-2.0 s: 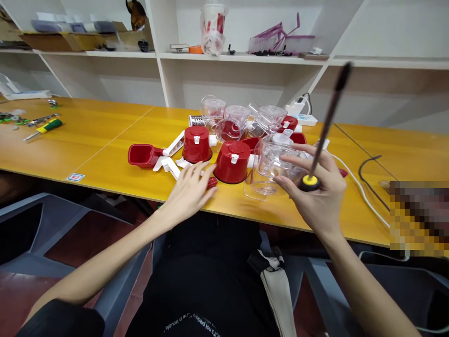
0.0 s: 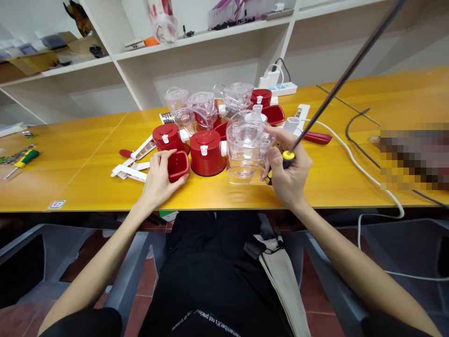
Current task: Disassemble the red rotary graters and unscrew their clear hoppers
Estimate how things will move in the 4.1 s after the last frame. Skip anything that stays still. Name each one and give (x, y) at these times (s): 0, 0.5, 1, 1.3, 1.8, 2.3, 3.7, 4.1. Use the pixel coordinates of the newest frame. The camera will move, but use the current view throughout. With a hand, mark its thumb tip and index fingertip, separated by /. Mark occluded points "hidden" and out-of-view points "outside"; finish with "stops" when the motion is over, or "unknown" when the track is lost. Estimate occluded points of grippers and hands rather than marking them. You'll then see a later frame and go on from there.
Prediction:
black and yellow screwdriver: (289, 154) (286, 158) (287, 157) (311, 151) (320, 160) outside hidden outside
clear plastic grater hopper: (247, 150) (244, 154) (248, 153) (249, 151) (257, 144) (247, 147) stops
left hand: (187, 174)/(178, 151) (189, 173)/(178, 144) (262, 169)/(251, 121) (268, 166)/(264, 123) unknown
right hand: (268, 149)/(263, 132) (265, 152)/(261, 135) (266, 152)/(267, 130) (289, 142)/(279, 150) (312, 198)/(306, 166) unknown

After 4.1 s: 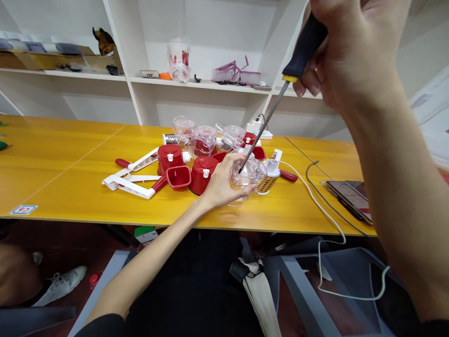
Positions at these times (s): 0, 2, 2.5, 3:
black and yellow screwdriver: (289, 80) hidden (267, 94) (268, 94)

